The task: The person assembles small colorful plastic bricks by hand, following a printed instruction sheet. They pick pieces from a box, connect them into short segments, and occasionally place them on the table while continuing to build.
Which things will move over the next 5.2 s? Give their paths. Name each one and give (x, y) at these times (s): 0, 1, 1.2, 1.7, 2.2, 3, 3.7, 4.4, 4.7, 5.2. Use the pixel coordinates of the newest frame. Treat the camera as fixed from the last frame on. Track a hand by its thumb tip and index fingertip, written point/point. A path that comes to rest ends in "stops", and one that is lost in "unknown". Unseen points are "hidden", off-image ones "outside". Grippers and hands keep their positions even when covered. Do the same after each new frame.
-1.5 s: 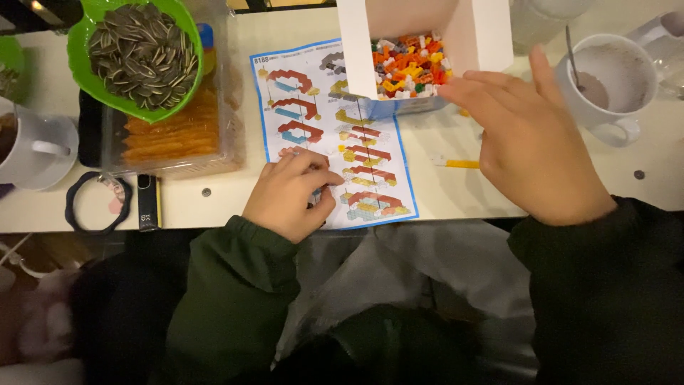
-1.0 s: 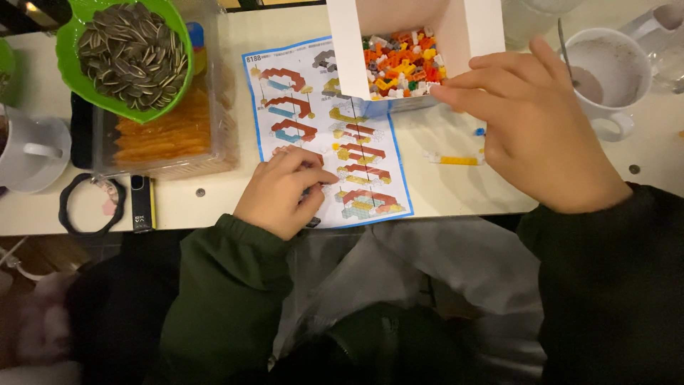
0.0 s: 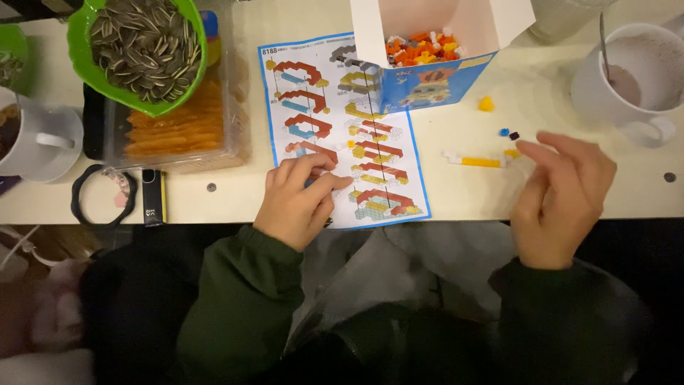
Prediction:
open blue and white cardboard box of bricks: (425, 53) (425, 53) (425, 53) (436, 74) (440, 86) (439, 78) (438, 80) (435, 73) (437, 75) (440, 85)
left hand: (325, 191)/(347, 182) (334, 184)/(327, 171) (339, 135)/(332, 118) (373, 111)/(362, 135) (372, 118)/(361, 144) (374, 120)/(368, 142) (372, 119)/(360, 144) (374, 115)/(361, 143) (376, 117)/(364, 143) (377, 127)/(359, 153)
right hand: (550, 164)/(525, 144) (535, 178)/(533, 154) (499, 132)/(519, 78) (452, 175)/(450, 138) (450, 147)/(432, 121) (410, 91)/(409, 86) (488, 80)/(482, 73) (576, 139)/(575, 133) (577, 140)/(570, 129) (434, 140)/(414, 134)

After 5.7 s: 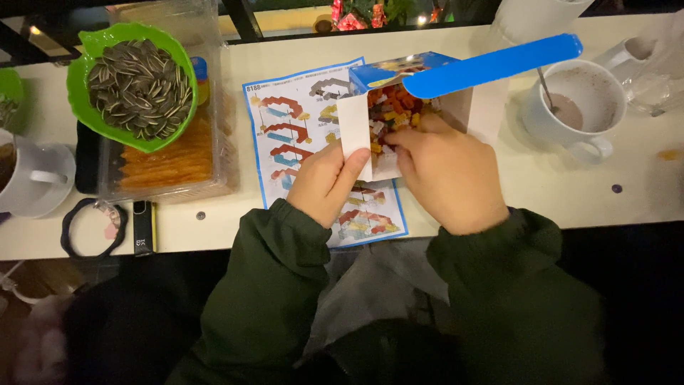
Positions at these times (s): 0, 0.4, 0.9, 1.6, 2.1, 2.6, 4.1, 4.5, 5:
right hand: (408, 147)/(392, 147) (389, 143)/(389, 143) (383, 145)/(388, 137) (402, 137)/(405, 102) (405, 158)/(395, 143) (394, 158)/(382, 120) (378, 169)/(365, 134) (385, 122)/(391, 86) (399, 96)/(392, 108)

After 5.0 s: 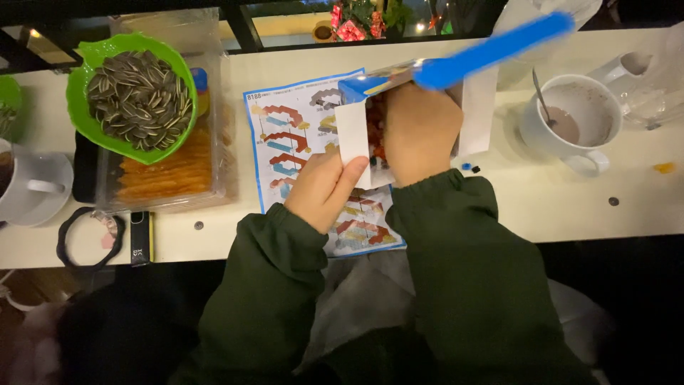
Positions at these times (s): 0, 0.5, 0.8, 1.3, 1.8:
open blue and white cardboard box of bricks: (410, 120) (402, 109) (393, 101) (383, 99) (373, 115)
left hand: (361, 161)/(345, 186) (357, 152)/(345, 176) (354, 146)/(351, 164) (343, 132)/(351, 151) (321, 120)/(328, 103)
right hand: (403, 102)/(396, 114) (399, 92)/(390, 104) (386, 89)/(380, 102) (382, 83)/(390, 94) (504, 217)/(510, 221)

